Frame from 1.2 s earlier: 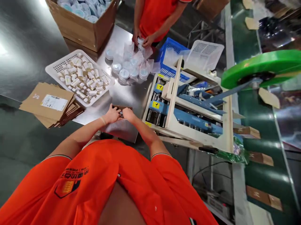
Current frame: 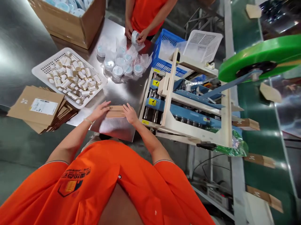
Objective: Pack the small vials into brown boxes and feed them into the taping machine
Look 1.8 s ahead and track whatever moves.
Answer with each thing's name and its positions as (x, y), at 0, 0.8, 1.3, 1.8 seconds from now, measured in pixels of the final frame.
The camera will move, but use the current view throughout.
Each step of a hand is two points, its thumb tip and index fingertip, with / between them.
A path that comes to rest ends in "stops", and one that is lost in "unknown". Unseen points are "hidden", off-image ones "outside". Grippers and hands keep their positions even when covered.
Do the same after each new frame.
small brown cardboard box: (115, 112) (160, 89) hidden hidden
flat brown box with white label: (38, 106) (38, 106) (40, 107) (49, 104)
left hand: (112, 111)/(111, 103) (158, 97)/(157, 83) (57, 100)/(47, 95) (52, 117)/(45, 114)
right hand: (121, 112)/(120, 106) (130, 114)/(131, 112) (121, 104)/(119, 102) (59, 95)/(63, 94)

